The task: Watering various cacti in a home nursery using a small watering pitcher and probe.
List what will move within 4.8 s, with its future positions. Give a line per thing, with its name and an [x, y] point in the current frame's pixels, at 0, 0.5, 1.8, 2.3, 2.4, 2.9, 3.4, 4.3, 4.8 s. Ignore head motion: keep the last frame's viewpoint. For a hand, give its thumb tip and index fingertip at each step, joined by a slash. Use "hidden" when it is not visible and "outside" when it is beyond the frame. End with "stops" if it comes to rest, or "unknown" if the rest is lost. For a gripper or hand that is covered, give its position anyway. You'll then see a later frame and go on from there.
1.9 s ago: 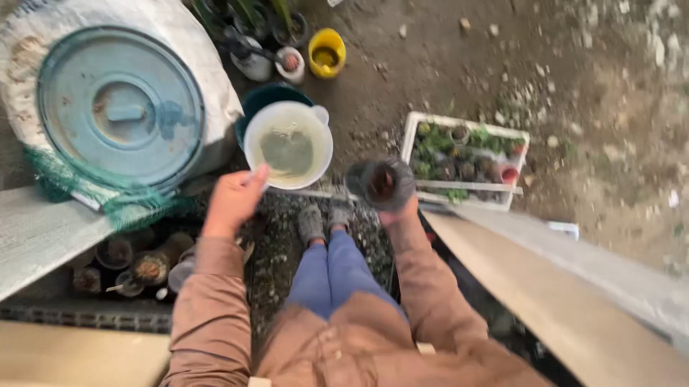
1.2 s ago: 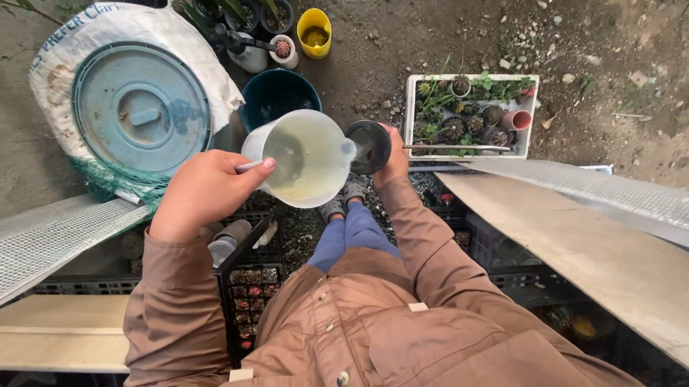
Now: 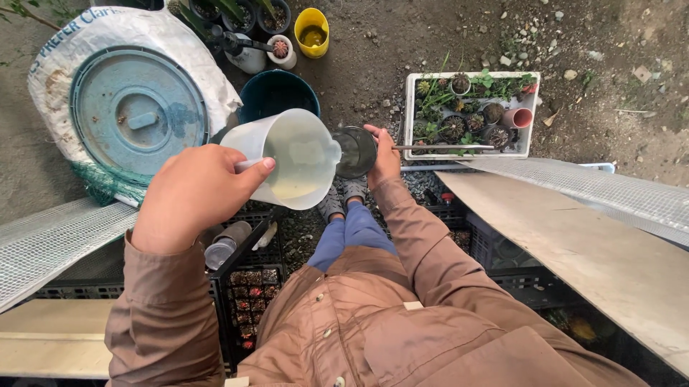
translucent plastic measuring jug: [284, 158] [284, 157] [156, 105] [152, 133] [147, 128] [149, 134] stops
small dark long-spout watering can: [353, 152] [351, 152] [362, 162] [365, 227] [372, 243] [406, 363] outside outside outside
left hand: [269, 164]/[248, 177] [278, 163]/[246, 183] [171, 132]/[194, 143] [175, 148]/[186, 148] [161, 145]/[176, 163] [402, 374]/[403, 343] outside outside outside
right hand: [385, 130]/[366, 126] [380, 131]/[361, 127] [379, 134]/[362, 134] [392, 196]/[371, 193] [404, 212]/[380, 205] [458, 356]/[430, 327] outside/[424, 386] outside outside

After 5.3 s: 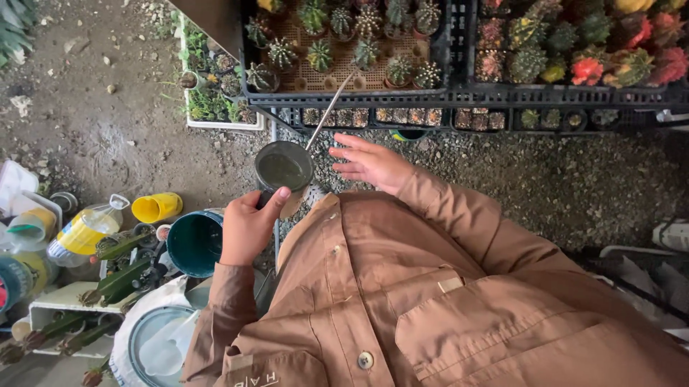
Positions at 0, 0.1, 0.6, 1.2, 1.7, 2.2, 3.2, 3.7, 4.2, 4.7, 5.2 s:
small dark long-spout watering can: [284, 171] [282, 171] [257, 182] [236, 202] [225, 216] [257, 173] [351, 166] [326, 206] [296, 196] [295, 193] [300, 197]
left hand: [286, 192]/[272, 216] [284, 192]/[266, 218] [261, 200]/[252, 224] [238, 214]/[230, 245] [225, 225]/[220, 259] [258, 180]/[251, 212] [334, 183]/[335, 208] [328, 228]/[321, 228] [306, 208]/[302, 214] [306, 203]/[303, 210] [310, 209]/[309, 214]
right hand: [347, 151]/[337, 138] [346, 150]/[335, 137] [331, 150]/[322, 139] [330, 154]/[319, 145] [331, 157]/[319, 148] [349, 150]/[336, 142] [418, 150]/[400, 146] [403, 169]/[392, 169] [417, 193]/[410, 189] stops

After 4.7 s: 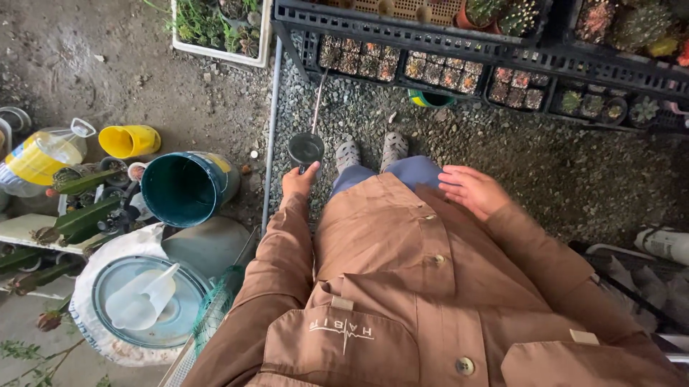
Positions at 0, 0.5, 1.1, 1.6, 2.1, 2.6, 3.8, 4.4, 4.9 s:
small dark long-spout watering can: [306, 151] [311, 155] [321, 155] [328, 155] [333, 152] [338, 141] [323, 135] [315, 138] [334, 151]
left hand: [318, 164]/[312, 170] [322, 171]/[318, 177] [330, 172]/[321, 178] [335, 172]/[322, 179] [341, 170]/[323, 174] [346, 159]/[331, 163] [333, 153]/[324, 158] [327, 156]/[320, 161] [349, 166]/[343, 176]
right hand: [455, 175]/[444, 170] [459, 174]/[448, 170] [462, 173]/[449, 171] [465, 174]/[453, 172] [468, 178]/[455, 173] [471, 177]/[457, 174] [464, 169]/[450, 167] [386, 155]/[384, 146] [363, 140]/[361, 132]

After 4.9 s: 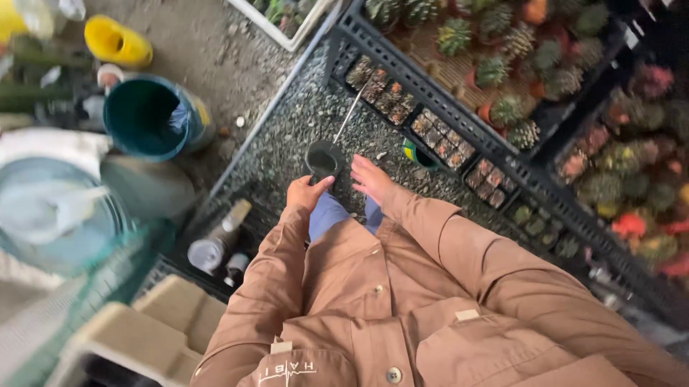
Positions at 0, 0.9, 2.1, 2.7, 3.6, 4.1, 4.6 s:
small dark long-spout watering can: [324, 160] [340, 152] [357, 148] [368, 159] [399, 175] [424, 192] [441, 203]
left hand: [331, 180]/[321, 186] [352, 169]/[345, 171] [369, 164]/[355, 171] [379, 177]/[363, 180] [412, 193]/[388, 192] [438, 211]/[416, 209] [454, 220]/[428, 223]
right hand: [354, 164]/[354, 156] [367, 155]/[359, 147] [385, 152]/[376, 145] [396, 165]/[384, 158] [426, 183]/[414, 179] [451, 198]/[438, 190] [469, 208]/[457, 201]

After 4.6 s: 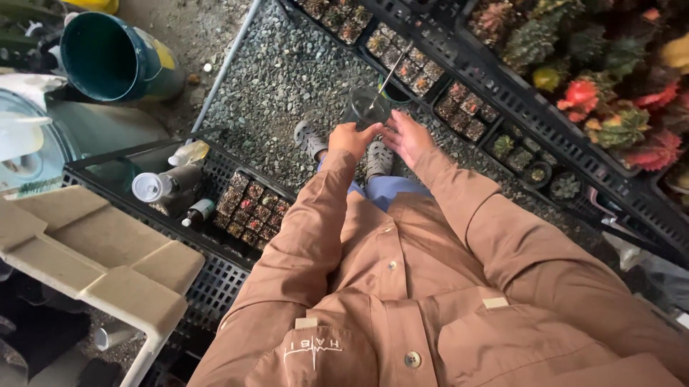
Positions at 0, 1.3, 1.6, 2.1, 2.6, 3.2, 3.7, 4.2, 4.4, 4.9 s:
small dark long-spout watering can: [367, 109] [390, 133] [382, 138] [368, 133] [346, 118] [318, 102] [317, 115] [337, 127] [342, 132] [356, 143]
left hand: [380, 126]/[359, 136] [402, 150]/[380, 155] [394, 156]/[375, 156] [379, 149]/[362, 155] [358, 134]/[340, 142] [331, 117]/[314, 127] [329, 130]/[313, 138] [347, 145]/[331, 151] [353, 150]/[335, 154] [366, 161]/[345, 165]
right hand: [399, 113]/[393, 110] [418, 139]/[408, 138] [410, 142]/[399, 142] [396, 135]/[384, 136] [377, 119]/[366, 121] [348, 105]/[342, 107] [347, 118]/[339, 118] [365, 131]/[354, 133] [370, 136]/[359, 139] [381, 146]/[369, 149]

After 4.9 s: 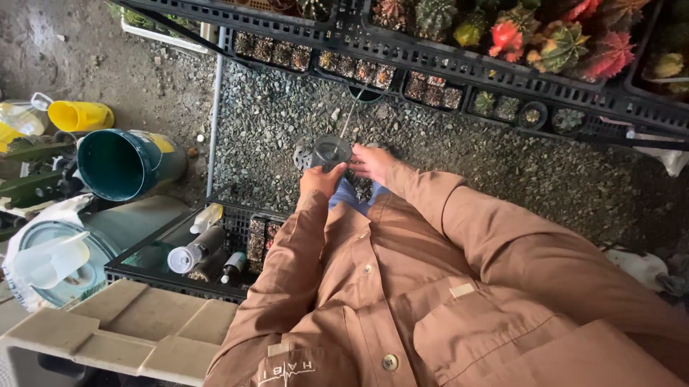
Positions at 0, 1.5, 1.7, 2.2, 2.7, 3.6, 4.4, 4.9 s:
small dark long-spout watering can: [331, 153] [385, 149] [394, 144] [408, 132] [392, 134] [384, 115] [342, 135] [251, 155]
left hand: [344, 165]/[330, 176] [392, 169]/[371, 166] [400, 163]/[379, 161] [417, 151]/[390, 153] [404, 150]/[382, 154] [398, 128]/[375, 141] [335, 142]/[334, 162] [246, 167]/[262, 179]
right hand: [356, 146]/[348, 153] [404, 153]/[390, 158] [415, 151]/[401, 154] [429, 140]/[416, 141] [416, 136]/[403, 141] [413, 121]/[405, 120] [374, 143]/[364, 135] [277, 130]/[280, 134]

